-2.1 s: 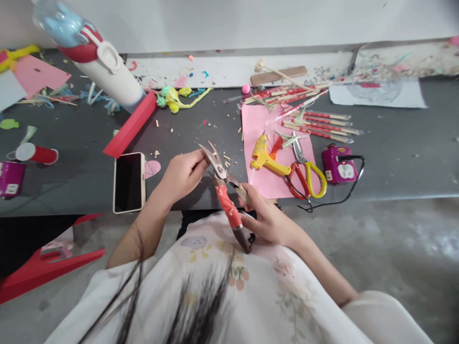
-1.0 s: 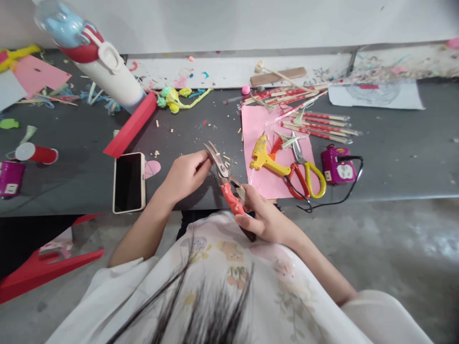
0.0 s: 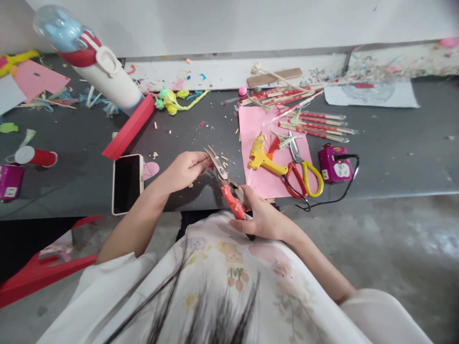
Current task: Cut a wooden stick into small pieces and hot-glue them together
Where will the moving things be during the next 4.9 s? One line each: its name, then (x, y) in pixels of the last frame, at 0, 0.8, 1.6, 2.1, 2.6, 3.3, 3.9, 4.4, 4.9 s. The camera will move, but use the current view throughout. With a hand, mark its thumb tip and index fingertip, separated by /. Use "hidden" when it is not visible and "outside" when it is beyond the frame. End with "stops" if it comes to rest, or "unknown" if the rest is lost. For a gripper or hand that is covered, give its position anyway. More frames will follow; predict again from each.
left hand: (214, 160)/(213, 171) (210, 162)/(210, 164) (209, 165)/(202, 176) (209, 164)/(205, 174) (209, 165)/(207, 174) (210, 166)/(210, 174) (212, 165)/(211, 175) (213, 162)/(209, 174) (215, 161)/(215, 165)
right hand: (230, 224)/(235, 196) (228, 215)/(232, 198) (229, 223)/(232, 197) (229, 220)/(231, 199) (229, 220)/(236, 205) (229, 225)/(234, 194) (230, 222)/(237, 201) (229, 215)/(235, 196) (229, 213)/(234, 195)

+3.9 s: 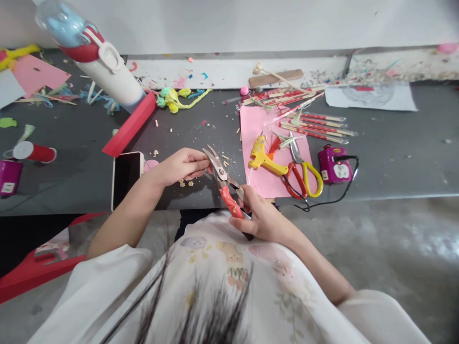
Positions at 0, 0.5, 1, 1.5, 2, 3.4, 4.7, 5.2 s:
red-handled cutting shears: (227, 185) (229, 181) (232, 182) (231, 178) (228, 179) (226, 179) (226, 180) (228, 174)
thin wooden stick: (208, 165) (213, 159) (216, 159) (218, 155) (215, 151) (212, 153) (212, 156) (217, 150)
left hand: (213, 163)/(212, 174) (215, 161)/(210, 172) (217, 160)/(216, 164) (218, 153)/(218, 158) (210, 155)/(217, 155) (212, 154)/(206, 165) (215, 157)/(212, 166) (211, 156)/(217, 151)
right hand: (231, 220)/(238, 200) (229, 213)/(235, 195) (229, 212)/(235, 194) (224, 206)/(233, 188) (221, 210)/(232, 186) (221, 211)/(231, 194) (222, 214)/(232, 196) (220, 208)/(231, 190)

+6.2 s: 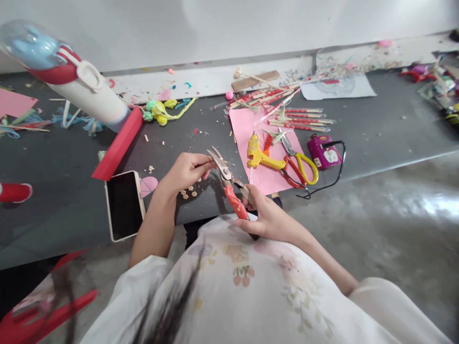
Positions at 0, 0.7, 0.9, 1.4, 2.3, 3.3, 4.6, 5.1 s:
red-handled cutting shears: (232, 184) (233, 185) (238, 178) (238, 177) (261, 171) (253, 171) (60, 187) (61, 180)
thin wooden stick: (214, 162) (216, 164) (220, 166) (209, 150) (206, 144) (210, 155) stops
left hand: (215, 163)/(207, 178) (218, 165)/(213, 177) (222, 167)/(219, 177) (210, 153)/(212, 159) (206, 148)/(210, 152) (229, 162)/(229, 161) (70, 198)/(67, 198) unknown
right hand: (236, 222)/(240, 190) (240, 215)/(241, 201) (243, 202)/(245, 198) (241, 201)/(244, 196) (264, 195)/(263, 189) (257, 194)/(257, 186) (179, 196)/(177, 171) (187, 194)/(184, 175)

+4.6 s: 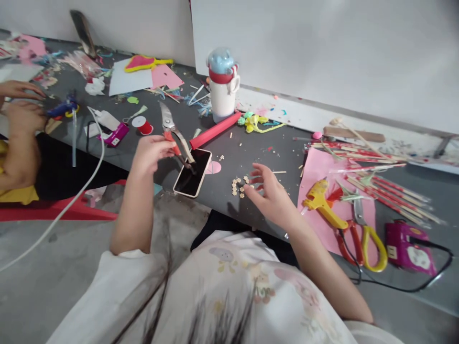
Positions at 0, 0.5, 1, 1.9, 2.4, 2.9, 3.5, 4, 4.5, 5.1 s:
right hand: (245, 186)/(251, 167) (249, 189)/(252, 174) (295, 172)/(273, 164) (353, 191)/(310, 167) (393, 204)/(322, 170) (379, 207)/(328, 175) (398, 212)/(326, 179) (356, 204)/(342, 225) (313, 213)/(310, 223) (300, 214)/(300, 218)

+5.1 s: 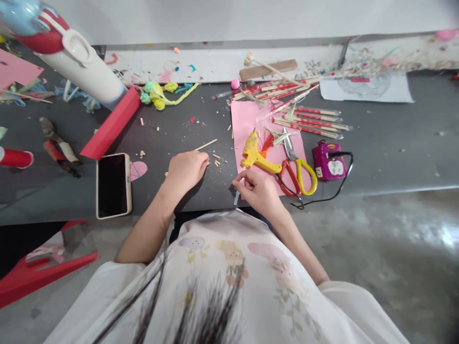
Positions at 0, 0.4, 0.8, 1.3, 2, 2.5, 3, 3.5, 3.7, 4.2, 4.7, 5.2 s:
small cluster of glued wood pieces: hidden (204, 152) (214, 153) (205, 147) (199, 141) (192, 135) (188, 133) (189, 134) (190, 134) (187, 132) (189, 135) (203, 149)
left hand: (207, 162)/(206, 166) (205, 154)/(204, 153) (216, 157)/(212, 153) (205, 147)/(203, 144) (199, 141)/(199, 138) (191, 135)/(189, 132) (189, 133)/(187, 131) (190, 134)/(188, 131) (190, 134)/(188, 131) (189, 133)/(186, 130) (192, 135)/(190, 133) (206, 151)/(203, 135)
right hand: (235, 183)/(237, 185) (231, 184)/(234, 191) (227, 173)/(223, 168) (265, 138)/(230, 127) (260, 140)/(227, 131) (256, 140)/(235, 136) (267, 132)/(231, 135) (224, 144)/(227, 154) (228, 146)/(234, 149) (209, 145)/(212, 147) (211, 140)/(214, 136) (205, 152)/(203, 146)

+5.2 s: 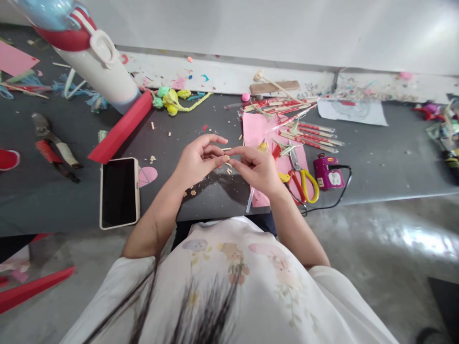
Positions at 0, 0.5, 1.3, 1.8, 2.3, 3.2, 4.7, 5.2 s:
small cluster of glued wood pieces: (227, 158) (231, 162) (232, 161) (230, 162) (231, 158) (231, 162) (219, 142) (222, 146)
left hand: (231, 160)/(226, 144) (233, 164)/(229, 147) (234, 165)/(232, 161) (233, 162)/(231, 163) (231, 164)/(228, 159) (236, 165)/(228, 166) (223, 145)/(217, 148) (224, 149)/(220, 150)
right hand: (230, 161)/(225, 155) (232, 164)/(229, 159) (231, 165)/(236, 161) (231, 166)/(231, 160) (232, 165)/(229, 154) (233, 165)/(234, 158) (240, 182)/(239, 183) (247, 182)/(247, 183)

